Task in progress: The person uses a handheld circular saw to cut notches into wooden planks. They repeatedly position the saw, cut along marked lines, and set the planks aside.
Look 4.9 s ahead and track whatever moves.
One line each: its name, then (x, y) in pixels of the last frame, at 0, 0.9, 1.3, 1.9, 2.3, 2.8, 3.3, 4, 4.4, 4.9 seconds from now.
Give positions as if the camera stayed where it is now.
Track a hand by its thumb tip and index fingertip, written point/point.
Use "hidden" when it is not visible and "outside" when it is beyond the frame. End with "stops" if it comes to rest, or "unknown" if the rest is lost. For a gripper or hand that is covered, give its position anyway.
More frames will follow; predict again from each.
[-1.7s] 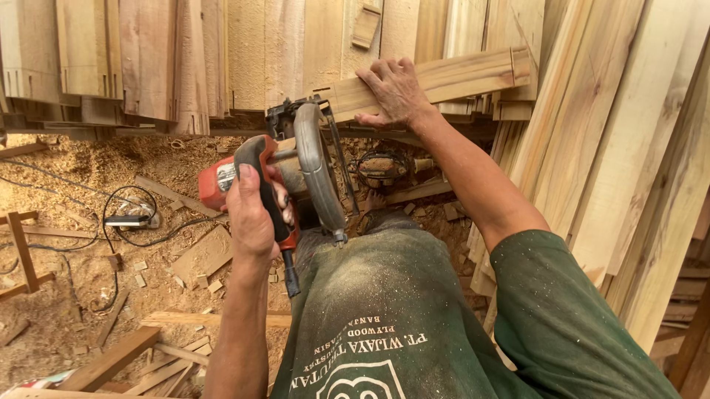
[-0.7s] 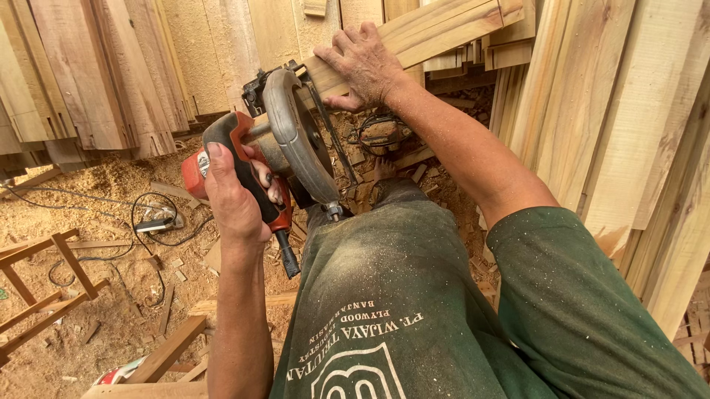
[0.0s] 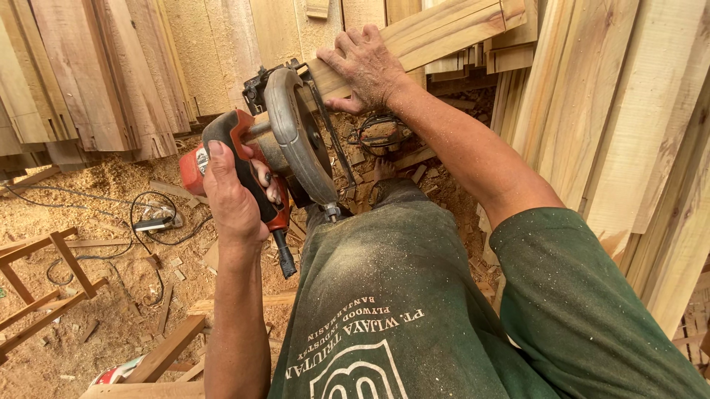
red and grey circular saw: (262, 144) (256, 132) (254, 123) (250, 113) (248, 106) (243, 94) (237, 75) (227, 43) (230, 94) (269, 152)
left hand: (210, 143)/(247, 151) (203, 129)/(241, 137) (199, 122)/(238, 132) (195, 110)/(235, 121) (190, 100)/(232, 114) (181, 81)/(225, 98) (174, 57)/(218, 79) (151, 6)/(203, 32) (154, 83)/(206, 91) (220, 157)/(255, 160)

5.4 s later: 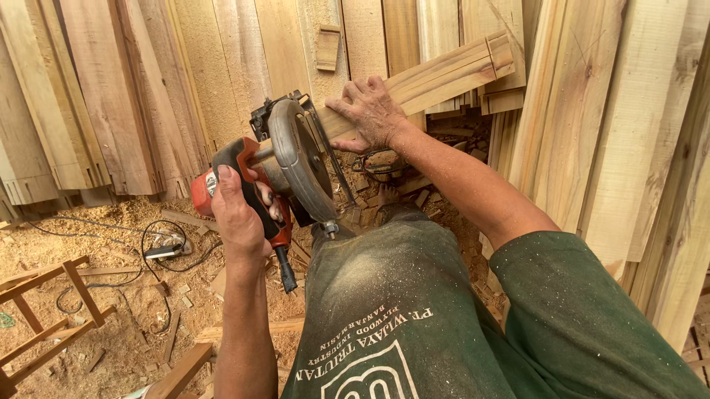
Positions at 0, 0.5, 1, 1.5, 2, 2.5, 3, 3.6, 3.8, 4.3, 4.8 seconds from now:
red and grey circular saw: (268, 168) (258, 139) (235, 126) (277, 199) (273, 178) (254, 136) (219, 171) (239, 229) (241, 231) stops
short notched wooden plank: (408, 91) (408, 94) (403, 96) (410, 91) (411, 91) (410, 90) (405, 94) (384, 94) (383, 96) (391, 98) (379, 81)
left hand: (221, 166)/(253, 174) (202, 128)/(239, 141) (178, 112)/(224, 120) (235, 203)/(265, 206) (228, 178)/(259, 184) (198, 123)/(235, 137) (162, 178)/(204, 163) (198, 234)/(229, 229) (202, 237)/(233, 230) (210, 243)/(233, 222) (208, 241)/(238, 232)
right hand: (332, 147)/(332, 101) (335, 146)/(332, 100) (336, 148)/(333, 103) (333, 152)/(331, 99) (334, 151)/(334, 101) (335, 148)/(335, 101) (339, 142)/(334, 99) (302, 145)/(298, 126) (329, 147)/(315, 99) (382, 113)/(379, 91) (341, 121)/(334, 64)

